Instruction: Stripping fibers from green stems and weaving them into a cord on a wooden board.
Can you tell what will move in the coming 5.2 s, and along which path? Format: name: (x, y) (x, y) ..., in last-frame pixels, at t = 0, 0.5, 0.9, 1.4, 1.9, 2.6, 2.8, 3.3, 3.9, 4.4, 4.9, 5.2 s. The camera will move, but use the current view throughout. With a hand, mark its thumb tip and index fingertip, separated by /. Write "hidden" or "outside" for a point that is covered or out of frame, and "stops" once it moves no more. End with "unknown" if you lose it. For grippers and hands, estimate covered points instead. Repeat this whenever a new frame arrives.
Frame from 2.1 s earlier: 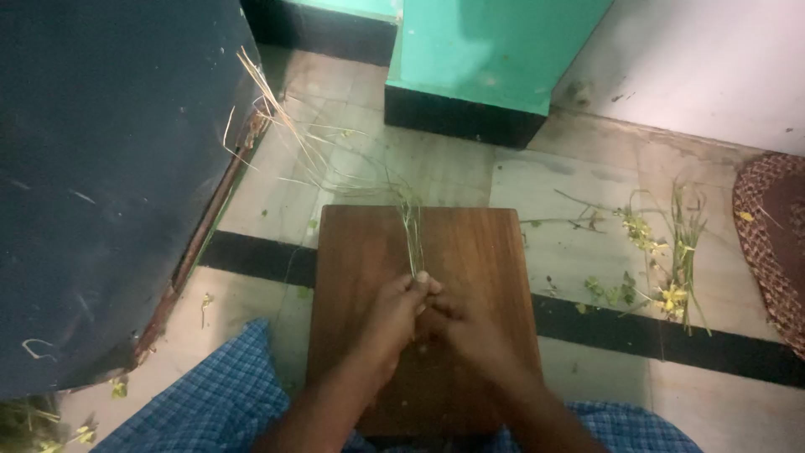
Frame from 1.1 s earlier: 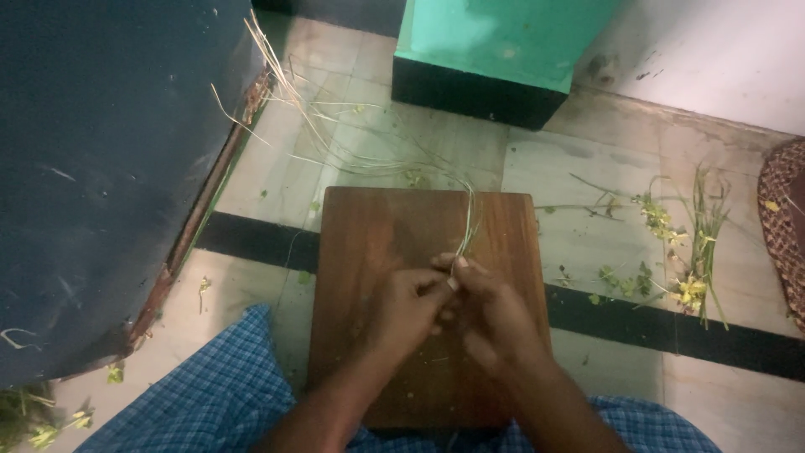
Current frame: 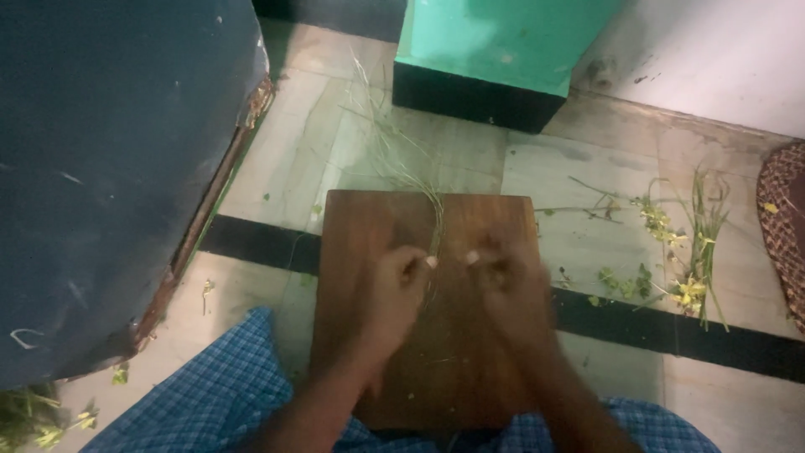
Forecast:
bundle of thin pale green fibers: (428, 191) (428, 194) (429, 194) (427, 198) (432, 198) (430, 195) (426, 195) (428, 198) (419, 199) (423, 193) (412, 197) (414, 195)
left hand: (432, 264)/(432, 270) (431, 270)/(435, 274) (431, 267)/(431, 276) (435, 263)/(445, 276) (434, 261)/(447, 269) (436, 267)/(442, 273) (439, 272)/(445, 284) (440, 295)/(438, 300) (431, 284)/(443, 288) (430, 292)/(441, 269) (442, 282)/(447, 291) (437, 296)/(459, 277)
right hand: (467, 264)/(468, 243) (463, 261)/(477, 206) (457, 265)/(471, 205) (460, 258)/(458, 244) (460, 252)/(451, 256) (462, 259)/(457, 244) (459, 269)/(448, 260) (456, 288)/(449, 283) (465, 291)/(449, 273) (480, 267)/(469, 287) (463, 283)/(459, 278) (473, 280)/(464, 295)

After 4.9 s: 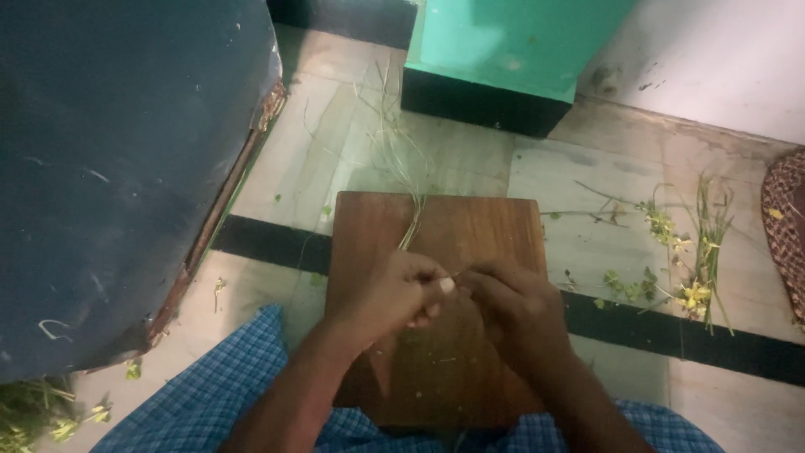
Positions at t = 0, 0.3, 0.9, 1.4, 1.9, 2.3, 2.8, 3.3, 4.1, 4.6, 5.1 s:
bundle of thin pale green fibers: (419, 201) (420, 199) (406, 201) (405, 196) (397, 197) (392, 198) (409, 200) (406, 209) (416, 213) (425, 222) (423, 222)
single thin green stem: (574, 214) (574, 214) (574, 214) (574, 214) (565, 202) (589, 208) (484, 331) (463, 284) (459, 283) (447, 286) (438, 273)
left hand: (448, 285)/(453, 294) (443, 298)/(465, 280) (441, 295)/(443, 302) (444, 292)/(446, 304) (452, 290)/(445, 304) (447, 281)/(449, 290) (443, 307)/(437, 313) (425, 356)/(421, 360) (417, 352)/(414, 353) (430, 351)/(433, 338) (445, 337)/(438, 334)
right hand: (469, 286)/(464, 282) (479, 283)/(470, 298) (461, 294)/(449, 281) (476, 300)/(448, 284) (575, 205)/(571, 193) (599, 171)/(597, 166) (483, 291)/(471, 277) (475, 268)/(467, 220) (454, 318)/(465, 317) (468, 328)/(463, 324) (432, 373)/(443, 370)

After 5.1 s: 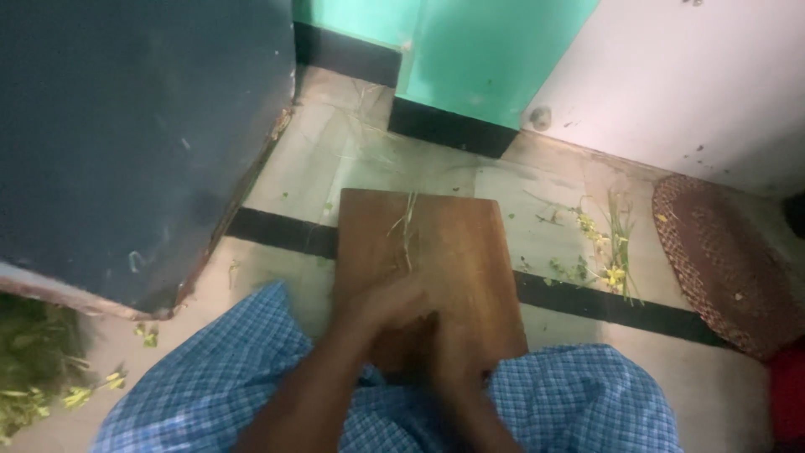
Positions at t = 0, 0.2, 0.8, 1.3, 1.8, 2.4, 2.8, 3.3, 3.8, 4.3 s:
bundle of thin pale green fibers: (410, 211) (408, 213) (417, 207) (461, 199) (470, 203) (472, 210) (471, 210) (428, 211) (389, 251) (425, 225)
single thin green stem: (426, 246) (421, 247) (423, 215) (516, 199) (493, 231) (491, 233) (489, 235) hidden hidden hidden
left hand: (430, 301)/(424, 302) (432, 300)/(419, 307) (430, 263)/(431, 273) (447, 280)/(449, 285) (442, 274)/(452, 276) (379, 207)/(427, 222) (393, 207)/(429, 231) (434, 244)/(440, 255) (272, 176)/(278, 176) (357, 173)/(354, 170)
right hand: (418, 337)/(427, 338) (422, 323)/(428, 326) (431, 275)/(427, 277) (441, 255)/(440, 272) (458, 247)/(456, 263) (459, 243)/(451, 258) (446, 248)/(437, 268) (430, 306)/(428, 305) (540, 305)/(547, 317) (538, 255)/(547, 267)

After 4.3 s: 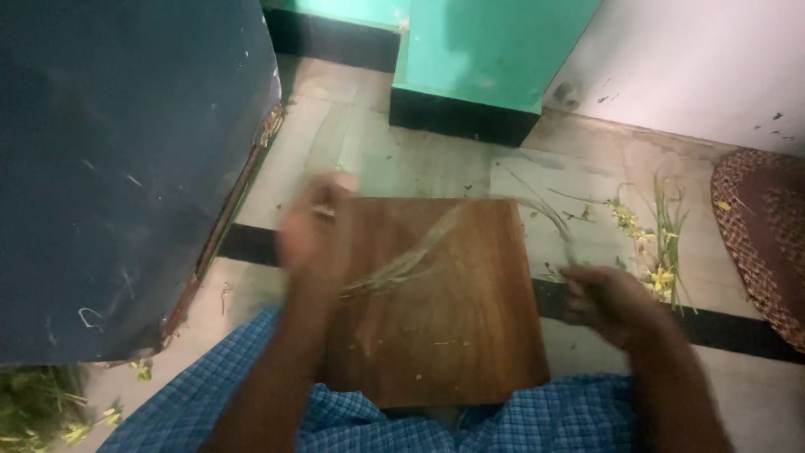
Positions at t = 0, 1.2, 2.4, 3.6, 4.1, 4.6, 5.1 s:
bundle of thin pale green fibers: (434, 237) (406, 228) (380, 237) (375, 230) (378, 229) (372, 231) (371, 228)
left hand: (343, 193)/(341, 188) (434, 260)/(446, 268) (442, 306)/(438, 301) (433, 278)/(432, 278) (439, 302)/(452, 290) (443, 284)/(447, 280) (455, 295)/(449, 289)
right hand: (566, 268)/(577, 282) (444, 270)/(428, 267) (490, 281)/(486, 286) (476, 293)/(467, 262) (472, 288)/(470, 302) (466, 290)/(461, 274) (480, 283)/(478, 299)

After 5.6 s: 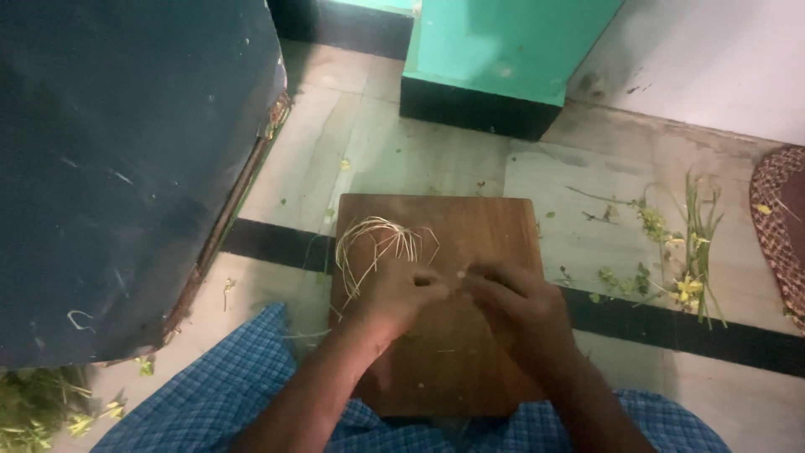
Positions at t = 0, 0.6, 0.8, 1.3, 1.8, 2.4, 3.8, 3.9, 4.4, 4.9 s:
bundle of thin pale green fibers: (375, 232) (376, 230) (372, 234) (373, 226) (368, 232) (367, 233) (368, 229) (366, 232) (358, 231) (360, 242)
left hand: (447, 292)/(450, 290) (448, 282)/(445, 285) (444, 285)/(446, 292) (456, 281)/(456, 278) (459, 289)/(459, 287) (435, 295)/(448, 298) (436, 300)/(443, 304) (426, 297)/(438, 304) (438, 312)/(452, 304) (452, 306)/(449, 314)
right hand: (472, 293)/(468, 278) (478, 301)/(471, 270) (461, 300)/(453, 283) (496, 277)/(481, 297) (478, 281)/(477, 283) (460, 317)/(447, 289) (461, 310)/(454, 294) (459, 321)/(444, 294) (482, 301)/(481, 312) (474, 311)/(460, 303)

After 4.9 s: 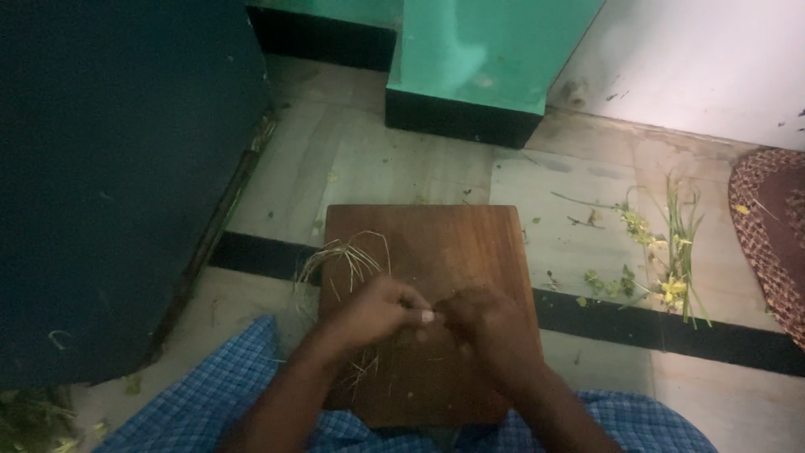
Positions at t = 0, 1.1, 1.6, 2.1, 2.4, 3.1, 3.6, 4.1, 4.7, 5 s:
bundle of thin pale green fibers: (337, 254) (335, 247) (339, 245) (345, 264) (338, 248) (341, 261) (349, 255) (352, 251) stops
left hand: (430, 315)/(428, 322) (414, 301)/(419, 300) (425, 318)/(426, 302) (432, 300)/(432, 306) (415, 311)/(420, 303) (414, 312)/(416, 304) (425, 300)/(425, 306) (406, 296)/(411, 293) (418, 315)/(415, 303) (422, 302)/(424, 314)
right hand: (453, 318)/(439, 311) (442, 317)/(439, 292) (466, 296)/(464, 303) (448, 302)/(440, 294) (437, 313)/(429, 311) (451, 302)/(447, 310) (449, 306)/(438, 299) (449, 307)/(449, 291) (451, 314)/(445, 316) (435, 314)/(429, 302)

